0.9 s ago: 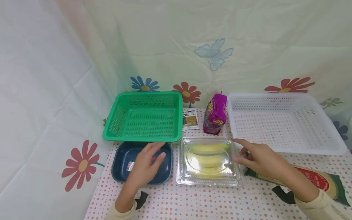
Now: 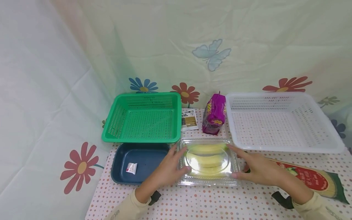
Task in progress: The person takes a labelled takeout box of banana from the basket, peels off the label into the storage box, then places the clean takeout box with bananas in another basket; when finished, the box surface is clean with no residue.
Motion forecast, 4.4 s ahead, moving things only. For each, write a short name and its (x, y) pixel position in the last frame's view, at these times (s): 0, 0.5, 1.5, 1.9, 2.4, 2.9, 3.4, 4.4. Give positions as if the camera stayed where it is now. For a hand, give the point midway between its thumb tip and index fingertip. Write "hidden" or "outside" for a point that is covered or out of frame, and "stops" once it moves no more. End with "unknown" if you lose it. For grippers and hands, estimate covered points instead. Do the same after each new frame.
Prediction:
clear plastic takeout box of bananas: (207, 162) (208, 162) (210, 167) (209, 166) (191, 141) (169, 123) (157, 116) (149, 117)
left hand: (196, 156) (194, 156) (195, 161) (192, 156) (172, 133) (149, 118) (137, 113) (133, 111)
right hand: (237, 159) (236, 159) (238, 162) (240, 159) (224, 137) (201, 114) (186, 106) (172, 109)

